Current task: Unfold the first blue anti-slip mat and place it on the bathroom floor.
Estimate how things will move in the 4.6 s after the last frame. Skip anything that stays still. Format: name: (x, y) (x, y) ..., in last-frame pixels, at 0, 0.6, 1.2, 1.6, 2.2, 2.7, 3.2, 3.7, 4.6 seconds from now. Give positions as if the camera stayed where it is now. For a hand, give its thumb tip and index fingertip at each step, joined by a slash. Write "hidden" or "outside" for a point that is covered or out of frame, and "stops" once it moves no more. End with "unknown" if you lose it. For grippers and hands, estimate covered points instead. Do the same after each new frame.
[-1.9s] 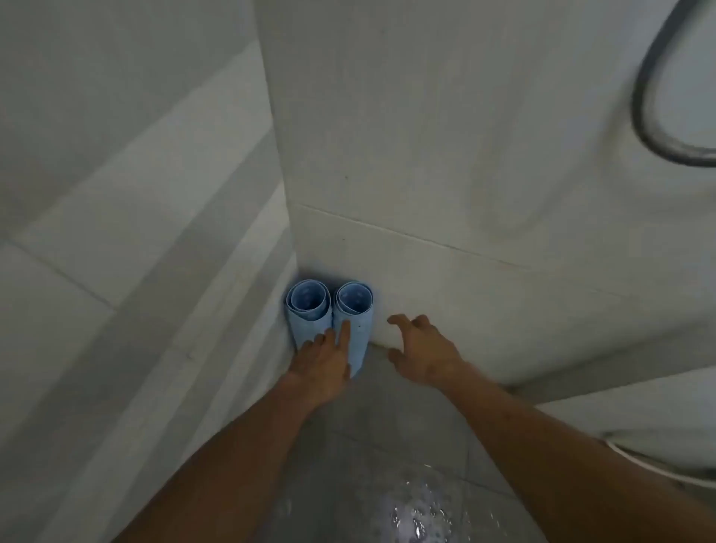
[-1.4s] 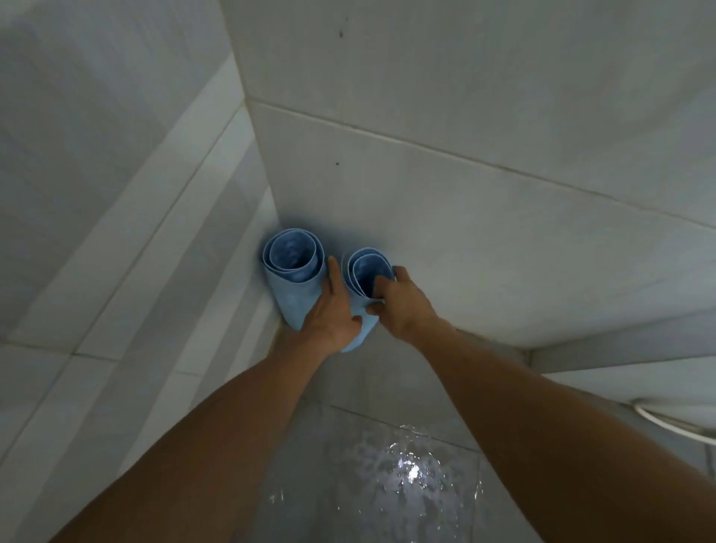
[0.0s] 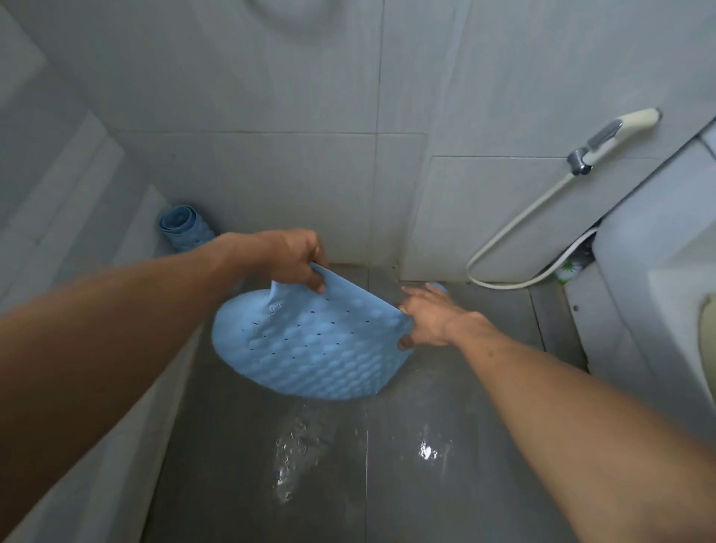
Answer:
blue perforated anti-slip mat: (319, 341) (290, 355) (348, 405) (358, 397) (357, 382) stops
left hand: (320, 291)/(319, 287) (194, 285)/(177, 278) (267, 371)/(258, 364) (286, 339)/(287, 334) (311, 335)/(297, 320) (319, 347)/(307, 330) (316, 371)/(307, 352) (287, 355)/(281, 337) (302, 338)/(289, 322)
right hand: (400, 349)/(395, 318) (406, 357)/(424, 361) (421, 365)/(434, 359) (412, 344)/(421, 336) (402, 352)/(411, 338) (404, 353)/(414, 337) (400, 357)/(411, 340) (328, 360)/(334, 342) (313, 338)/(325, 324)

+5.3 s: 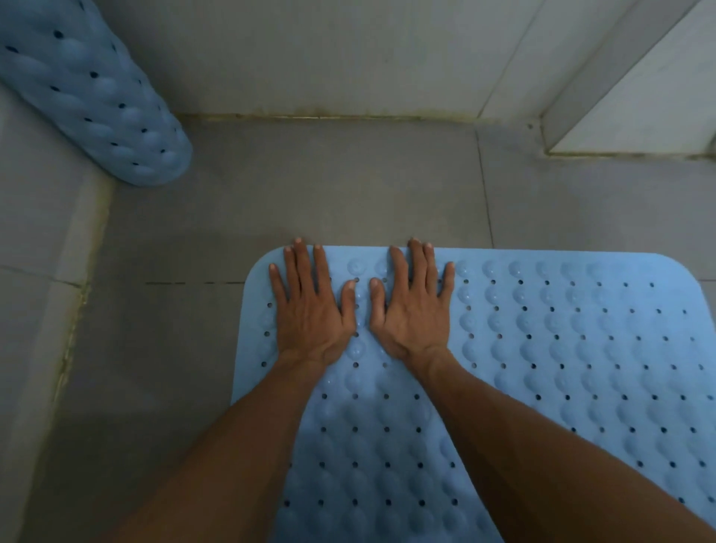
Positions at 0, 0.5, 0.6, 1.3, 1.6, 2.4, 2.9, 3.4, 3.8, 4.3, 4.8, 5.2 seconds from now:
left hand: (350, 283)/(313, 249) (372, 288)/(333, 254) (422, 287)/(382, 252) (562, 272)/(523, 240) (563, 271)/(525, 238) (558, 270)/(519, 243) (332, 387)/(304, 355) (317, 401)/(287, 366) (332, 394)/(293, 350) (331, 395)/(297, 352) (464, 403)/(423, 352) (626, 396)/(589, 347)
right hand: (378, 281)/(399, 250) (430, 288)/(435, 257) (493, 295)/(496, 266) (620, 270)/(623, 259) (629, 268)/(636, 259) (627, 274)/(636, 260) (422, 393)/(437, 359) (380, 396)/(396, 366) (376, 394)/(399, 364) (371, 398)/(398, 349) (553, 409)/(566, 359) (676, 396)/(679, 351)

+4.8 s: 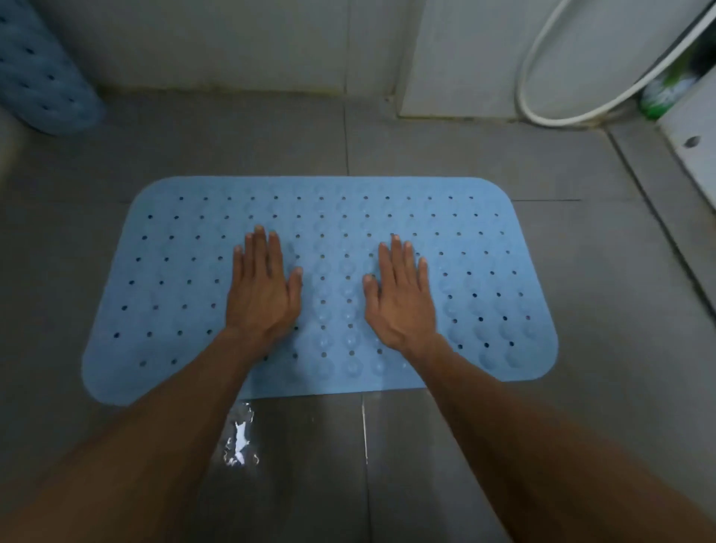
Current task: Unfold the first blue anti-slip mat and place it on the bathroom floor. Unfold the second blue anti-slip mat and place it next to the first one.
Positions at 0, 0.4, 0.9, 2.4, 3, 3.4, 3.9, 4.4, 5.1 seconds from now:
blue perforated anti-slip mat: (39, 69) (39, 69) (39, 69) (39, 69) (39, 69) (39, 69) (39, 69) (86, 84) (153, 113)
left hand: (295, 270)/(267, 236) (438, 271)/(409, 236) (443, 270)/(415, 240) (466, 139)/(358, 74) unknown
right hand: (372, 276)/(389, 244) (476, 269)/(487, 243) (471, 268)/(483, 249) (688, 136)/(624, 121) unknown

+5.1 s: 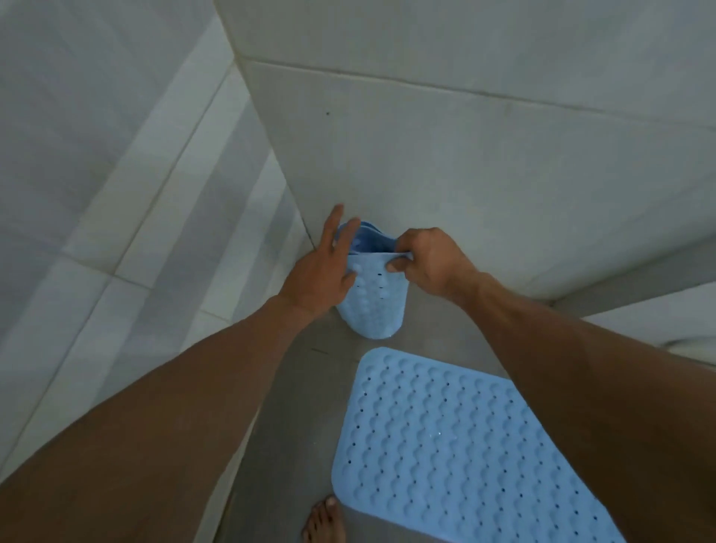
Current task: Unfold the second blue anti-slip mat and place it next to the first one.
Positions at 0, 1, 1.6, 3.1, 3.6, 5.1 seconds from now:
blue perforated anti-slip mat: (373, 286) (507, 486) outside outside outside outside
left hand: (352, 275)/(353, 223) (537, 528)/(484, 495) outside outside outside outside
right hand: (392, 263)/(399, 258) outside/(618, 504) outside outside outside outside

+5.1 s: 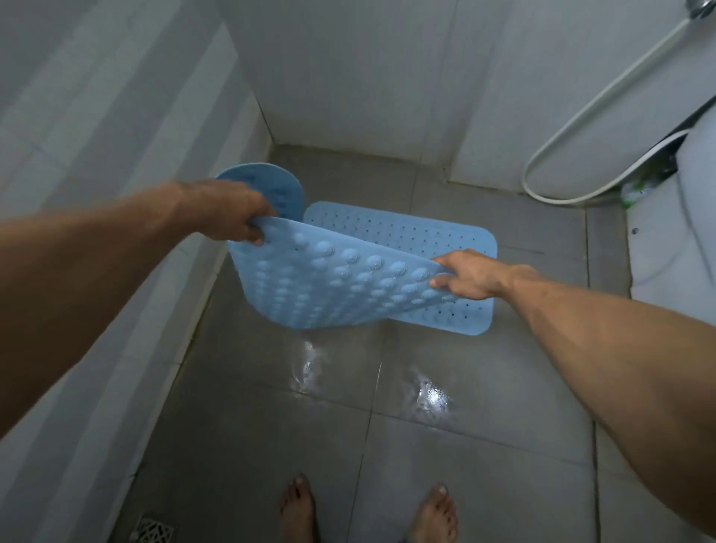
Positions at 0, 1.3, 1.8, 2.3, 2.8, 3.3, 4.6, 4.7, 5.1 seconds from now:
blue perforated anti-slip mat: (330, 274) (383, 374) (376, 378) stops
left hand: (260, 237)/(262, 228) (342, 300)/(332, 285) (317, 302)/(321, 298) (315, 304)/(315, 304) (314, 315)/(311, 300) (319, 314)/(312, 298) (310, 320)/(304, 301) (311, 319)/(304, 301) (316, 321)/(310, 300)
right hand: (430, 285)/(426, 285) (456, 323)/(468, 324) (455, 333)/(465, 336) (454, 335)/(468, 336) (436, 338)/(455, 326) (438, 337)/(457, 324) (333, 324)/(347, 310) stops

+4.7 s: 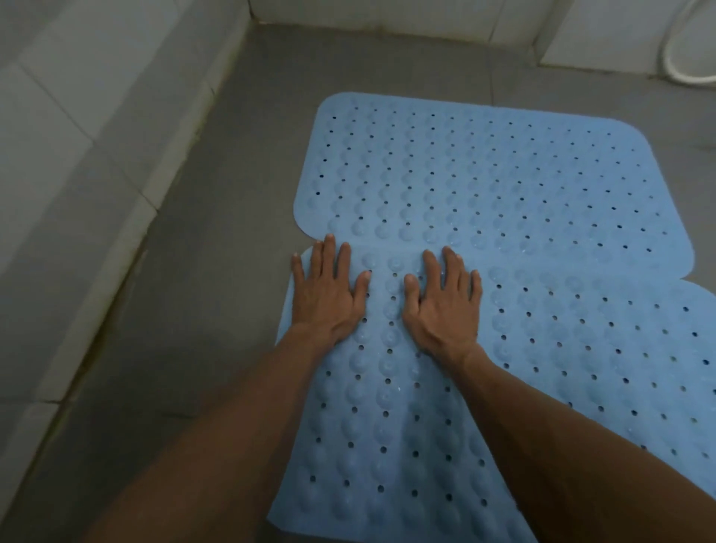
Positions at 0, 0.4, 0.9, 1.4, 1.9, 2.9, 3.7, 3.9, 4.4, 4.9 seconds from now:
left hand: (365, 273)/(342, 243) (375, 277)/(355, 237) (377, 279)/(359, 238) (403, 280)/(379, 243) (623, 311)/(588, 270) (613, 308)/(579, 268) (490, 364)/(449, 326) (417, 397)/(375, 357) (418, 388)/(379, 348) (419, 384)/(384, 338)
right hand: (411, 277)/(431, 253) (411, 273)/(438, 245) (414, 276)/(439, 253) (469, 293)/(474, 265) (674, 319)/(676, 294) (654, 310)/(667, 289) (568, 362)/(587, 328) (465, 403)/(484, 362) (452, 388)/(475, 366) (449, 386)/(483, 347)

